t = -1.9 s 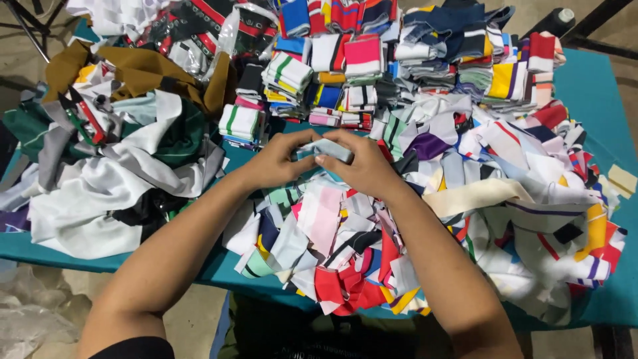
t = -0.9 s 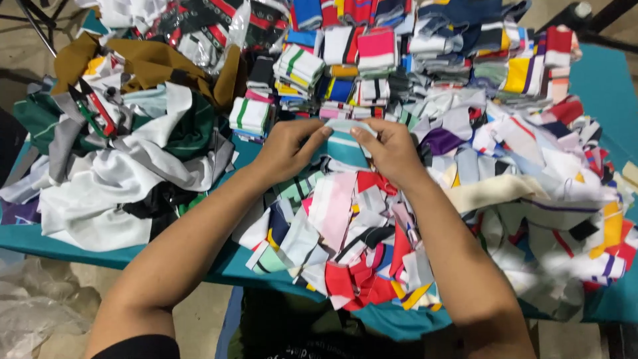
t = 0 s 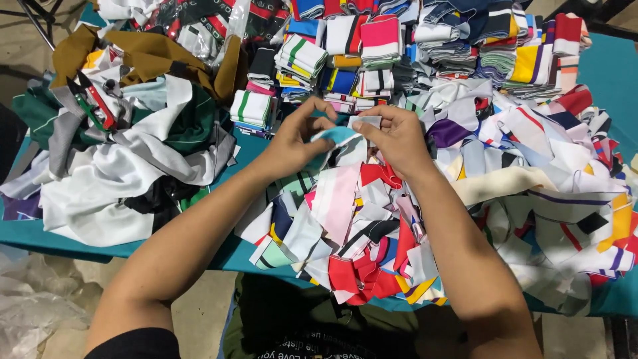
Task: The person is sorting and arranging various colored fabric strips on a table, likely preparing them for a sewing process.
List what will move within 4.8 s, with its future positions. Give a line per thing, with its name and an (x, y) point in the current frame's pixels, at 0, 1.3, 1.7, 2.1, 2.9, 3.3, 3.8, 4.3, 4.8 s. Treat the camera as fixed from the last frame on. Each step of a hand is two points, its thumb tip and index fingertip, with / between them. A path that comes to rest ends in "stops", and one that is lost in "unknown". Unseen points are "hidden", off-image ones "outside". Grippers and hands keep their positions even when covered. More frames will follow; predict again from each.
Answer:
teal fabric strip with white stripes: (341, 139) (345, 133) (347, 129) (346, 141) (340, 137) (357, 124) (367, 151) (388, 137) (379, 130)
left hand: (332, 141)/(337, 119) (340, 145)/(345, 116) (333, 135)/(341, 130) (342, 135)/(347, 131) (341, 134)/(337, 131) (303, 146)/(303, 152) (295, 168)/(298, 152) (327, 153)/(319, 151) (326, 134)/(328, 131)
right hand: (358, 126)/(357, 118) (361, 114)/(365, 107) (368, 114)/(379, 90) (348, 127)/(341, 117) (358, 125)/(353, 127) (442, 73)/(439, 82) (453, 112)/(449, 111) (476, 108)/(477, 110) (446, 92)/(449, 88)

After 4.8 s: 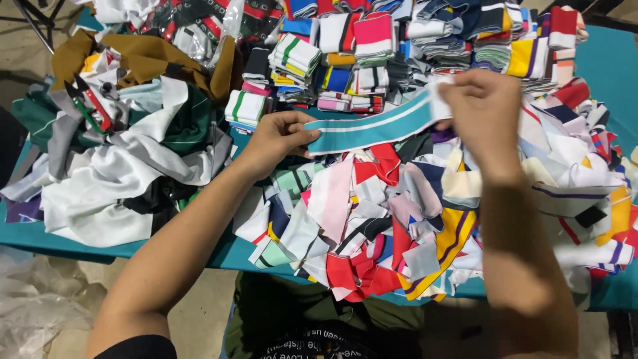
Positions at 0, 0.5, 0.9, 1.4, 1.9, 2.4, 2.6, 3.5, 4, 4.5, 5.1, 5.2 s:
teal fabric strip with white stripes: (371, 129) (312, 141) (328, 130) (333, 119) (333, 120) (341, 117) (344, 122) (328, 136) (329, 125) (325, 125) (323, 128) (320, 126)
left hand: (319, 133)/(321, 131) (311, 118)/(319, 132) (313, 128)/(323, 124) (305, 117)/(314, 116) (306, 131)/(313, 123) (320, 140)/(325, 117) (323, 147)/(331, 133) (316, 140)/(330, 135) (310, 130)/(319, 119) (312, 133)/(316, 123) (324, 135)/(324, 111) (325, 132)/(328, 108)
right hand: (436, 89)/(439, 85) (320, 128)/(312, 133) (342, 136)/(315, 110) (354, 120)/(345, 111) (354, 121)/(343, 111) (363, 94)/(366, 88) (361, 97)/(363, 91) (341, 138)/(324, 128) (336, 131)/(333, 115) (336, 126)/(328, 118) (338, 125)/(330, 119) (333, 127)/(326, 121)

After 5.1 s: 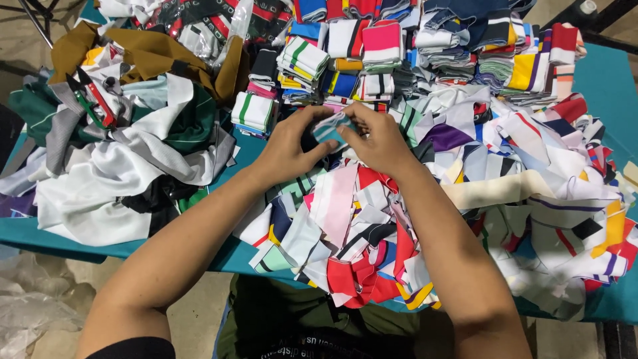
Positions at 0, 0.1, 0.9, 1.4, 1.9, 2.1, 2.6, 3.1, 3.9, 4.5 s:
teal fabric strip with white stripes: (331, 131) (328, 129) (334, 125) (332, 127) (334, 122) (333, 124) (333, 122) (330, 120) (331, 126) (310, 136)
left hand: (332, 138)/(333, 114) (334, 135)/(338, 111) (332, 126)/(334, 117) (321, 120)/(325, 116) (320, 120)/(328, 105) (319, 129)/(331, 101) (319, 125)/(325, 118) (317, 121)/(321, 102) (323, 122)/(326, 124) (300, 134)/(300, 138)
right hand: (345, 128)/(337, 122) (341, 130)/(333, 124) (334, 126)/(329, 121) (345, 125)/(342, 127) (343, 128)/(341, 124) (341, 128)/(337, 124) (342, 130)/(336, 120) (342, 117)/(339, 116) (339, 119)/(339, 113) (320, 124)/(317, 119)

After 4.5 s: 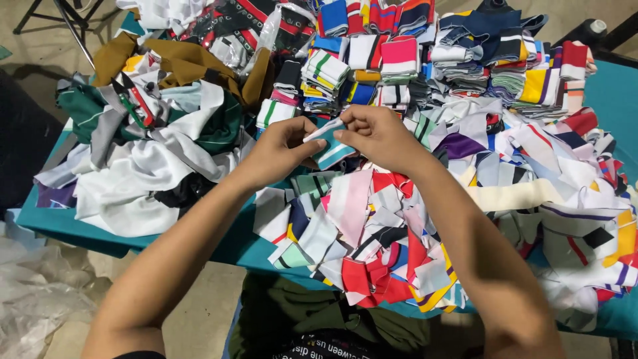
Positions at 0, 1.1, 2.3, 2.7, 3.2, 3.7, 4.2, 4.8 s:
teal fabric strip with white stripes: (331, 144) (286, 102) (275, 104) (272, 112) stops
navy and pale grey fabric strip: hidden (315, 161) (315, 161) (315, 161) (315, 161) (315, 161) (315, 161) (346, 168)
left hand: (322, 142)/(321, 145) (280, 96)/(271, 96) (262, 90)/(258, 90) (259, 102)/(252, 103) (268, 88)/(265, 89) (261, 98)/(252, 101) (268, 85)/(258, 92) (333, 167)/(334, 159)
right hand: (340, 133)/(337, 128) (286, 103)/(294, 100) (280, 100)/(283, 97) (279, 105)/(284, 100) (269, 112)/(269, 109) (278, 108)/(285, 100) (295, 111)/(300, 97) (358, 165)/(356, 139)

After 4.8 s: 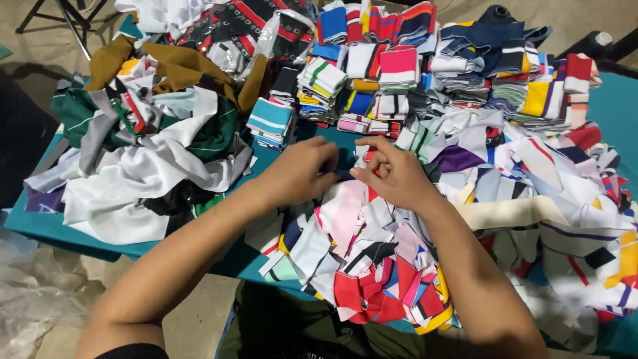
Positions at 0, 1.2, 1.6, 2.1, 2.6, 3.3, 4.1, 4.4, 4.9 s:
navy and pale grey fabric strip: (344, 176) (397, 125) (387, 149) (377, 150) (366, 153) (367, 147) (359, 154) stops
left hand: (331, 174)/(332, 166) (321, 129)/(333, 135) (342, 142)/(349, 152) (336, 142)/(342, 157) (350, 150)/(342, 159) (350, 151)/(358, 149) (349, 140)/(351, 142) (351, 142)/(352, 138) (348, 140)/(356, 128)
right hand: (357, 172)/(355, 146) (457, 116)/(471, 109) (415, 162)/(398, 131) (406, 143)/(399, 135) (360, 153)/(356, 133) (377, 140)/(366, 127) (369, 148)/(358, 134) (377, 142)/(364, 134) (357, 143)/(358, 138)

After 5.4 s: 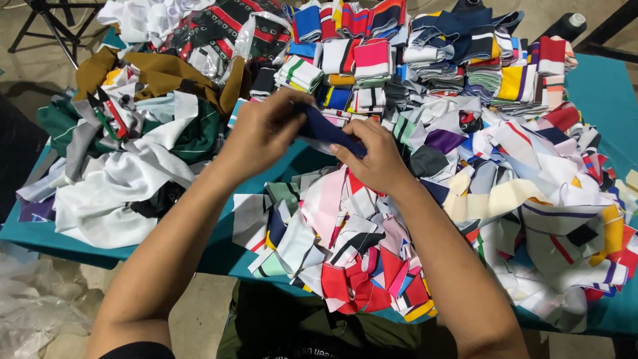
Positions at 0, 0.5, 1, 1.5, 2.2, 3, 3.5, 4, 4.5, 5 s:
navy and pale grey fabric strip: (329, 132) (296, 131) (284, 144) (295, 182) (357, 177) (389, 171) (365, 179) (358, 175) (387, 164) (351, 158)
left hand: (299, 117)/(314, 97) (233, 106)/(232, 78) (188, 120)/(184, 100) (213, 127)/(211, 105) (223, 163)/(225, 151) (250, 162)/(276, 163) (241, 192)/(253, 188) (243, 185)/(256, 186) (281, 169)/(294, 172) (313, 132)/(320, 118)
right hand: (332, 145)/(342, 142) (334, 158)/(344, 126) (372, 157)/(384, 164) (374, 195)/(375, 183) (493, 176)/(500, 188) (499, 175)/(515, 141) (478, 161)/(485, 143) (466, 148)/(470, 136) (487, 126)/(486, 118) (367, 118)/(369, 102)

